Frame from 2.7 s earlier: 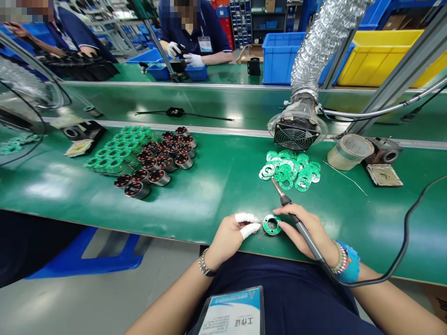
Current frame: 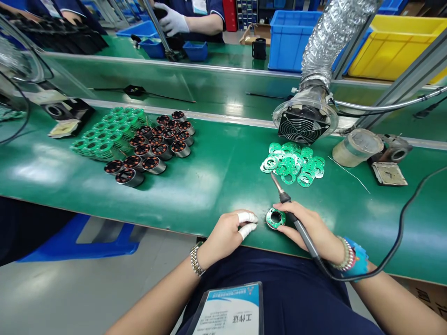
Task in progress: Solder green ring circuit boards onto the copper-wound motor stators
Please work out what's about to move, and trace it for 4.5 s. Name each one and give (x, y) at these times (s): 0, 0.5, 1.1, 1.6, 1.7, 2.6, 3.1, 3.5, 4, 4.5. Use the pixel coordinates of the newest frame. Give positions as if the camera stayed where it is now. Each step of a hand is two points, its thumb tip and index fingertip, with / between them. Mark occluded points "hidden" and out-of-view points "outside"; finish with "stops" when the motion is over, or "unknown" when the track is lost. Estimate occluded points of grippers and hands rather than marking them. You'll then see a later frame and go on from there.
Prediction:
soldering iron: (299, 226) (296, 227) (289, 224) (287, 227) (288, 226) (311, 236) (327, 239) (327, 239) (295, 223) (296, 229)
left hand: (257, 224)/(260, 222) (276, 223)/(271, 222) (273, 220)/(269, 216) (274, 217)/(271, 219) (275, 217)/(271, 219) (270, 219)/(266, 221) (267, 221)/(263, 223) (267, 222)/(264, 223) (267, 227)/(265, 220) (272, 227)/(273, 225)
right hand: (280, 227)/(276, 210) (280, 220)/(274, 211) (276, 215)/(267, 210) (277, 218)/(265, 210) (276, 219)/(265, 210) (291, 225)/(282, 218) (306, 233)/(295, 228) (307, 234)/(297, 226) (278, 225)/(272, 210) (279, 227)/(278, 210)

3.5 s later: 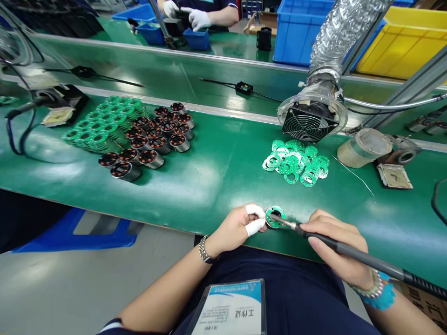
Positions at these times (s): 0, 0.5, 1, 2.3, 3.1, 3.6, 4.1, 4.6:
soldering iron: (334, 245) (298, 226) (299, 232) (331, 249) (343, 268) (306, 233) (303, 230) (302, 229)
left hand: (269, 223)/(265, 224) (269, 228)/(266, 221) (273, 228)/(274, 227) (272, 228)/(270, 231) (270, 226)/(269, 231) (271, 227)/(269, 231) (269, 225)/(267, 227) (265, 229)/(267, 221)
right hand: (311, 238)/(301, 230) (280, 227)/(274, 211) (281, 229)/(281, 211) (309, 234)/(303, 229) (317, 256)/(303, 250) (286, 230)/(284, 212) (282, 228)/(281, 214) (281, 228)/(281, 214)

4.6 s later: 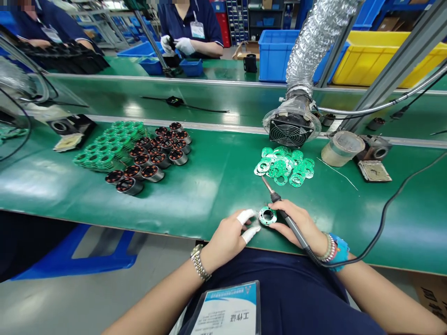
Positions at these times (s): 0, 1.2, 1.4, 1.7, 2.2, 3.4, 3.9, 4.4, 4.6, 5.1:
left hand: (258, 227)/(259, 220) (262, 221)/(259, 229) (268, 222)/(260, 229) (262, 216)/(256, 221) (256, 218)/(257, 222) (258, 216)/(259, 218) (266, 211)/(262, 204) (260, 218)/(260, 221) (259, 214)/(258, 225) (258, 216)/(256, 224)

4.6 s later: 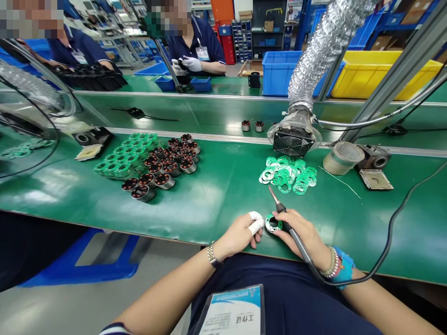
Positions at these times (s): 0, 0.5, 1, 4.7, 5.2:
stator with green ring board: (273, 223) (274, 223) (276, 222) (212, 104) (212, 104)
copper-wound motor stator: hidden (270, 125) (270, 125) (270, 125) (220, 85)
copper-wound motor stator: (259, 127) (259, 127) (259, 127) (203, 122) hidden
left hand: (264, 221)/(263, 232) (263, 223)/(261, 231) (263, 225)/(264, 225) (203, 129)/(207, 126) (225, 119)/(224, 116)

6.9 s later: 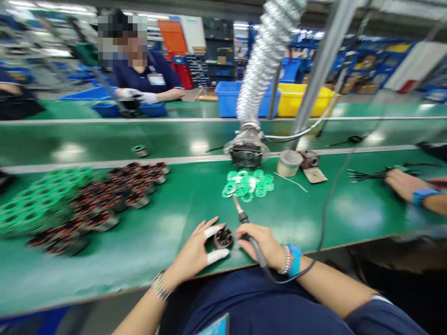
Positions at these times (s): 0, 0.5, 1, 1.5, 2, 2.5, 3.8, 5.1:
soldering iron: (254, 243) (252, 240) (255, 238) (259, 236) (278, 230) (277, 231) hidden hidden
copper-wound motor stator: (223, 239) (226, 243) (230, 246) (221, 237) (224, 235) (224, 236) (225, 233) (237, 235)
right hand: (241, 243)/(237, 237) (243, 240)/(237, 229) (248, 240)/(241, 231) (249, 237)/(243, 228) (265, 232)/(259, 229) (265, 232)/(258, 231) unknown

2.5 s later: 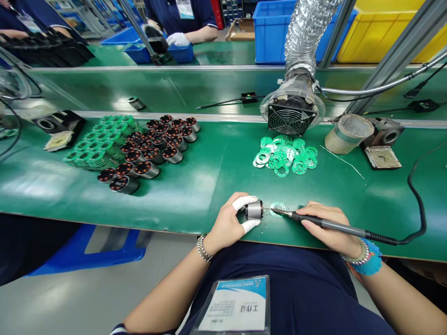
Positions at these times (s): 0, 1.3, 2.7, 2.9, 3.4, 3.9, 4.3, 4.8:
soldering iron: (323, 222) hidden hidden (301, 192) (279, 214) (282, 213) stops
copper-wound motor stator: (254, 210) (254, 206) (267, 212) (264, 212) (259, 217) (260, 216) (261, 216) (264, 215)
green ring circuit board: (277, 208) (277, 208) hidden (278, 196) (262, 215) (263, 213) stops
left hand: (257, 220)/(258, 201) (265, 223)/(261, 195) (278, 230)/(267, 205) (274, 229)/(265, 204) (267, 224)/(259, 206) (267, 224)/(259, 207) (265, 224)/(259, 208) (263, 225)/(266, 211)

